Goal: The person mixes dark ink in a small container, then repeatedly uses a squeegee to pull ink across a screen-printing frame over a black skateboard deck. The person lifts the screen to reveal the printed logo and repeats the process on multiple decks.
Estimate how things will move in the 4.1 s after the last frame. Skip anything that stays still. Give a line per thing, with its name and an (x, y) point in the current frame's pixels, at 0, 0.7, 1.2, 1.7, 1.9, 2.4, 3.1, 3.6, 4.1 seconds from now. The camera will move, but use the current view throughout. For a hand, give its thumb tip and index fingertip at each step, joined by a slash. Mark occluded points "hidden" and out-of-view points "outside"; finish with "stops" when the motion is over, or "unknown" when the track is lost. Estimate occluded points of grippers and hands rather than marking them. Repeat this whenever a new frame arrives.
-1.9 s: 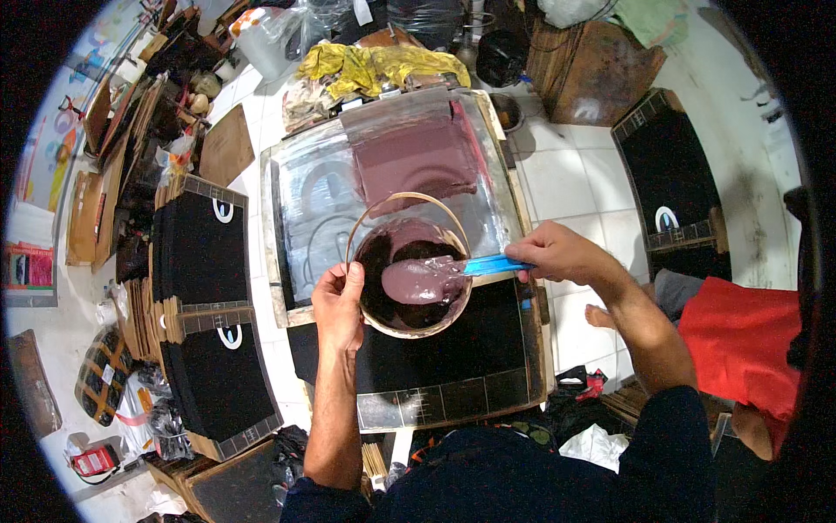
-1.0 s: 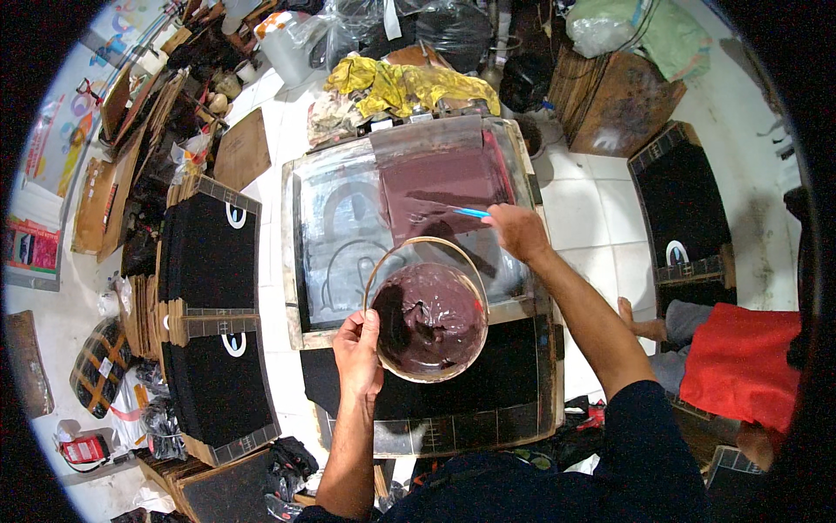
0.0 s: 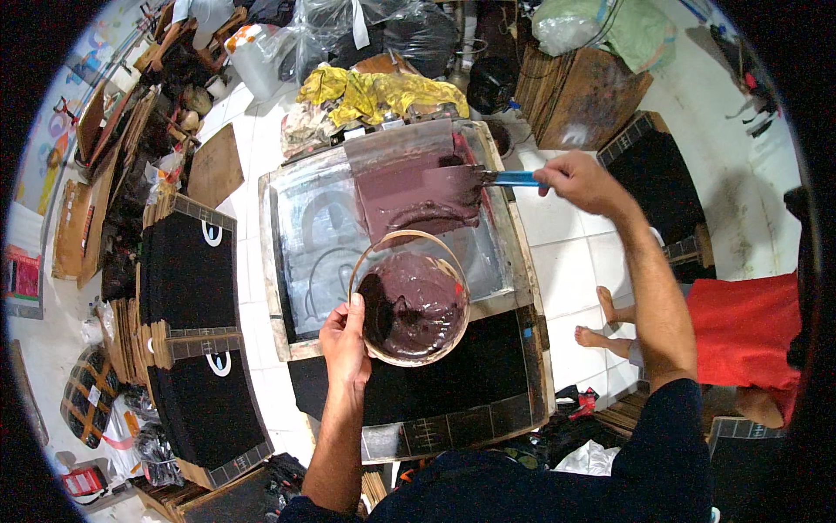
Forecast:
small bucket of maroon ink: (411, 305) (414, 318) (603, 276) (635, 252) (586, 269) (486, 321) (488, 315) (484, 320) (495, 307)
blue-handled spatula: (483, 179) (483, 324) stops
left hand: (353, 295)/(360, 303) (361, 306)/(361, 310) (458, 304)/(435, 290) (341, 284)/(322, 283) (350, 288)/(318, 282) (346, 301)/(311, 297) (338, 316)/(306, 310) (346, 309)/(314, 302) (335, 314)/(304, 305)
right hand: (536, 175)/(540, 187) (402, 212)/(418, 242) (592, 306)/(589, 304) (578, 314)/(581, 317) (550, 323)/(550, 327) (457, 372)/(456, 367) (475, 372)/(469, 368) (484, 337)/(498, 334) (479, 327)/(485, 315)

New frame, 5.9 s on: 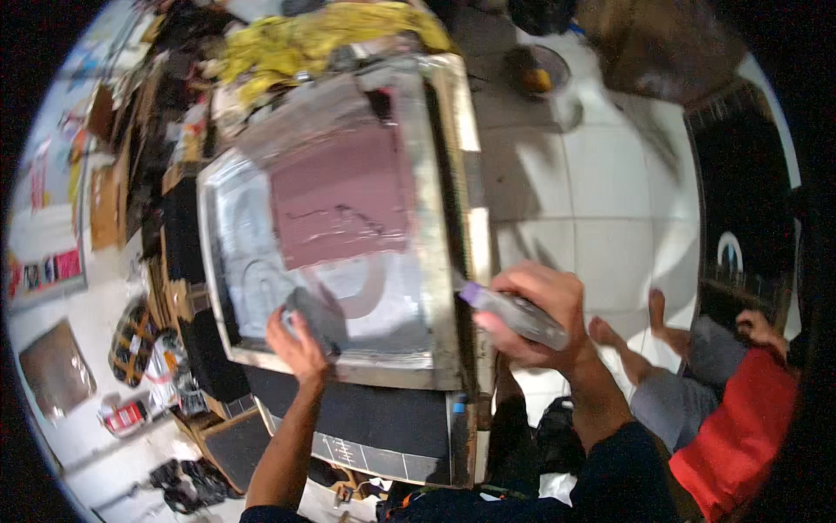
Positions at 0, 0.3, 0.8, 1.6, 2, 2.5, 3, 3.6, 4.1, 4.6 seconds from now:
wooden squeegee: (303, 120) (303, 120) (303, 120) (303, 120) (300, 140) (338, 218) (335, 216) (328, 190) (328, 166) (324, 192)
small clear bottle with purple cap: (515, 315) (566, 269) (448, 273) hidden hidden hidden hidden hidden hidden hidden
left hand: (300, 311)/(284, 306) (275, 317)/(264, 307) (266, 330)/(253, 312) (300, 315)/(286, 303) (317, 312)/(297, 296) (298, 350)/(272, 330) (319, 358)/(282, 332) (319, 359)/(282, 334) unknown
right hand: (474, 318)/(500, 299) (536, 280)/(546, 264) (445, 287)/(444, 270) (325, 94)/(317, 55) (323, 143)/(312, 118) (358, 227)/(343, 201) (350, 218)/(336, 199) (339, 190)/(325, 171) (343, 171)/(328, 155) (340, 192)/(324, 175)

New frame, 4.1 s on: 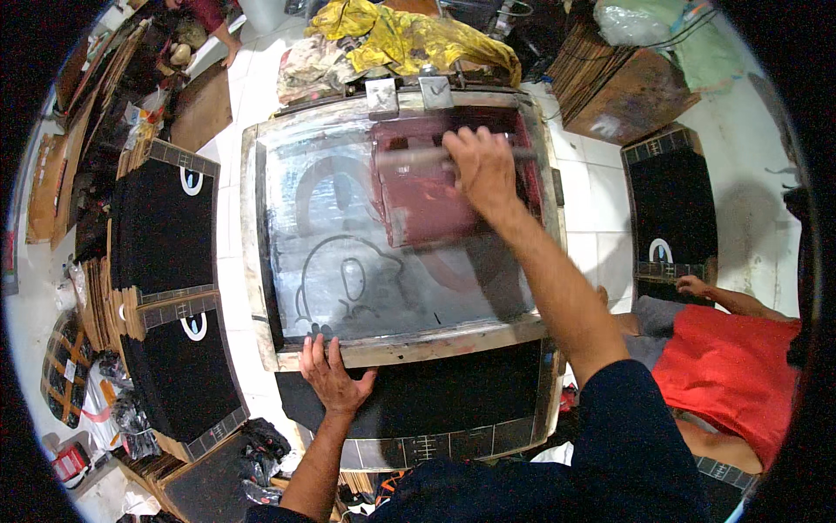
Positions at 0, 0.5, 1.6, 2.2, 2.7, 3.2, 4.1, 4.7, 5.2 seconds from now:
wooden squeegee: (453, 157) (458, 177) (446, 119) (444, 121) (464, 215) (465, 206) (444, 105) (518, 112) hidden
wooden screen-printing frame: (399, 225) (399, 223) (394, 231) (392, 231) (400, 228) (400, 224) (400, 229) (423, 220) (394, 5)
right hand: (455, 165)/(451, 147) (462, 181)/(455, 163) (450, 125)/(442, 109) (447, 128)/(440, 109) (467, 220)/(460, 206) (469, 201)/(460, 188) (452, 109)/(458, 74) (495, 318)/(533, 278) unknown

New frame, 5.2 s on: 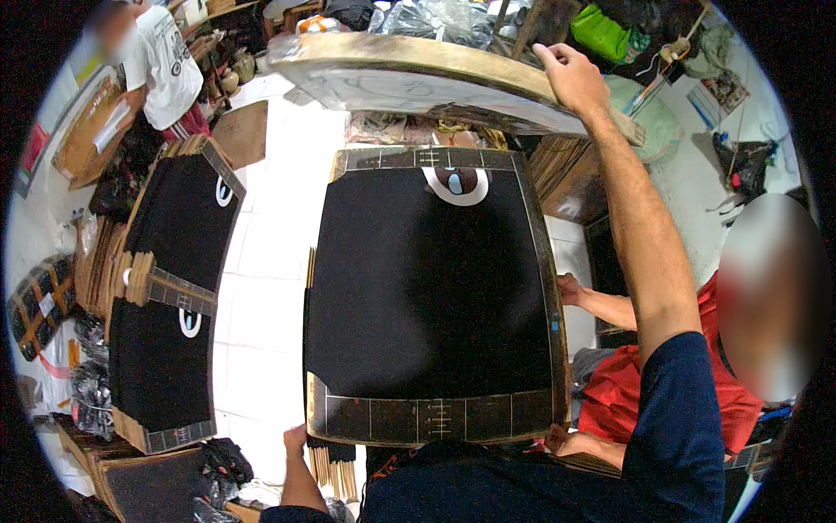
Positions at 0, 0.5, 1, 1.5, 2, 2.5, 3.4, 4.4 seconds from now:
wooden screen-printing frame: (451, 92) (443, 83) (437, 75) (438, 73) (446, 89) (442, 87) (437, 80) (457, 169)
board with black eye-print fabric: hidden hidden (248, 347) (180, 304) (393, 299) (414, 297) (417, 296) (450, 306)
left hand: (301, 418)/(297, 421) (306, 446)/(303, 442) (180, 405)/(182, 405) (91, 456)/(102, 464) (269, 377)/(277, 389) (324, 381)/(306, 390) (321, 380)/(293, 376) (309, 237)/(334, 219)
right hand: (534, 47)/(545, 55) (541, 48)/(549, 51) (534, 37)/(543, 39) (532, 32)/(538, 37) (536, 43)/(540, 48) (535, 36)/(540, 44) (530, 20)/(543, 32) (511, 160)/(518, 158)

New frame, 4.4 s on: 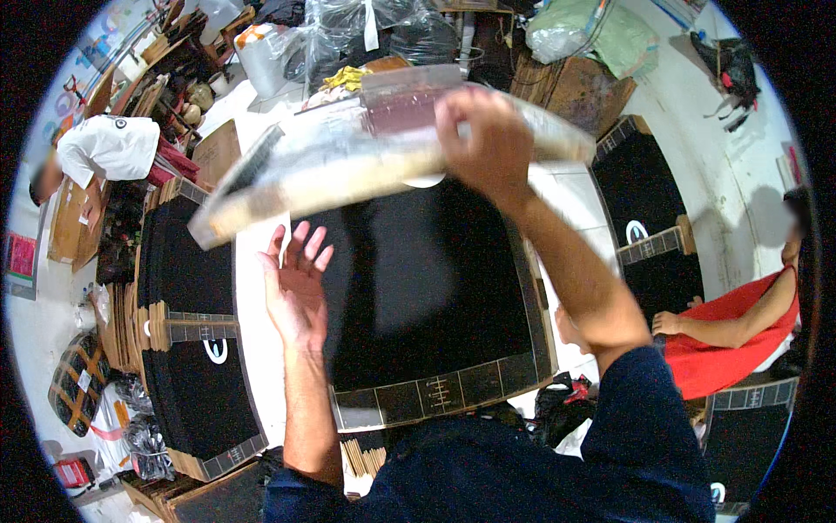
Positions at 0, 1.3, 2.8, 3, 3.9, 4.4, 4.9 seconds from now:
wooden squeegee: (411, 85) (418, 126) (432, 176) (430, 163) (415, 129) hidden hidden
wooden screen-printing frame: (385, 146) (395, 217) (396, 214) (396, 215) (401, 208) hidden hidden
left hand: (260, 265)/(285, 235) (381, 325)/(359, 304) (366, 323)/(357, 302) (366, 322)/(357, 299) (369, 306)/(358, 281) (269, 340)/(252, 340) (345, 439)/(345, 437)
right hand: (441, 118)/(451, 112) (416, 133)/(416, 122) (439, 184)/(432, 175) (440, 174)/(430, 160) (457, 245)/(460, 217) unknown

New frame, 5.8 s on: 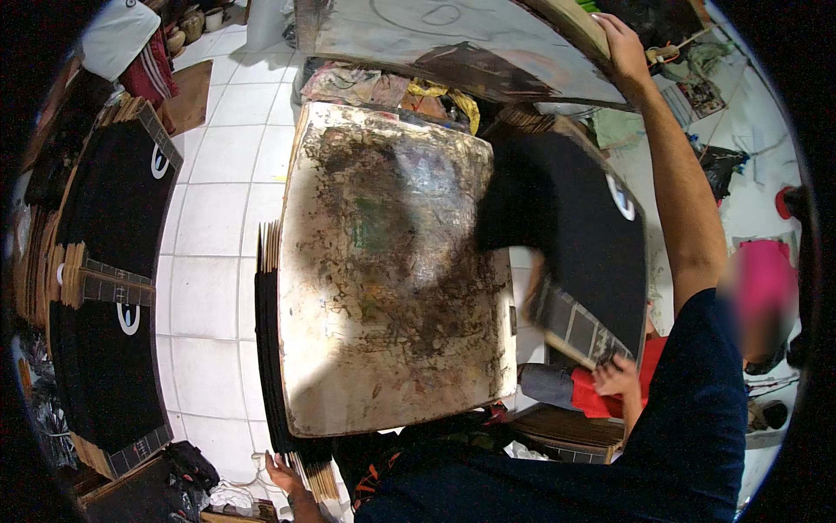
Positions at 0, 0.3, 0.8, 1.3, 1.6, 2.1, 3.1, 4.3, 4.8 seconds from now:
wooden squeegee: (460, 134) (460, 134) (460, 134) (460, 134) (460, 134) (460, 134) (460, 134) (453, 168) (453, 195)
wooden screen-printing frame: (470, 46) (461, 46) (450, 38) (449, 35) (455, 42) (449, 35) (470, 104) (388, 211) (386, 214)
board with black eye-print fabric: hidden (253, 341) (110, 323) (235, 297) (402, 286) (413, 279) (466, 281) stops
left hand: (271, 454)/(265, 450) (252, 447)/(248, 444) unknown
right hand: (602, 22)/(590, 10) (600, 20)/(592, 16) (585, 13)/(582, 13) (588, 22)/(583, 21) (589, 25)/(583, 23) (584, 10)/(581, 11) (563, 108)/(563, 96) (442, 182)/(445, 165) (442, 209)/(437, 190)

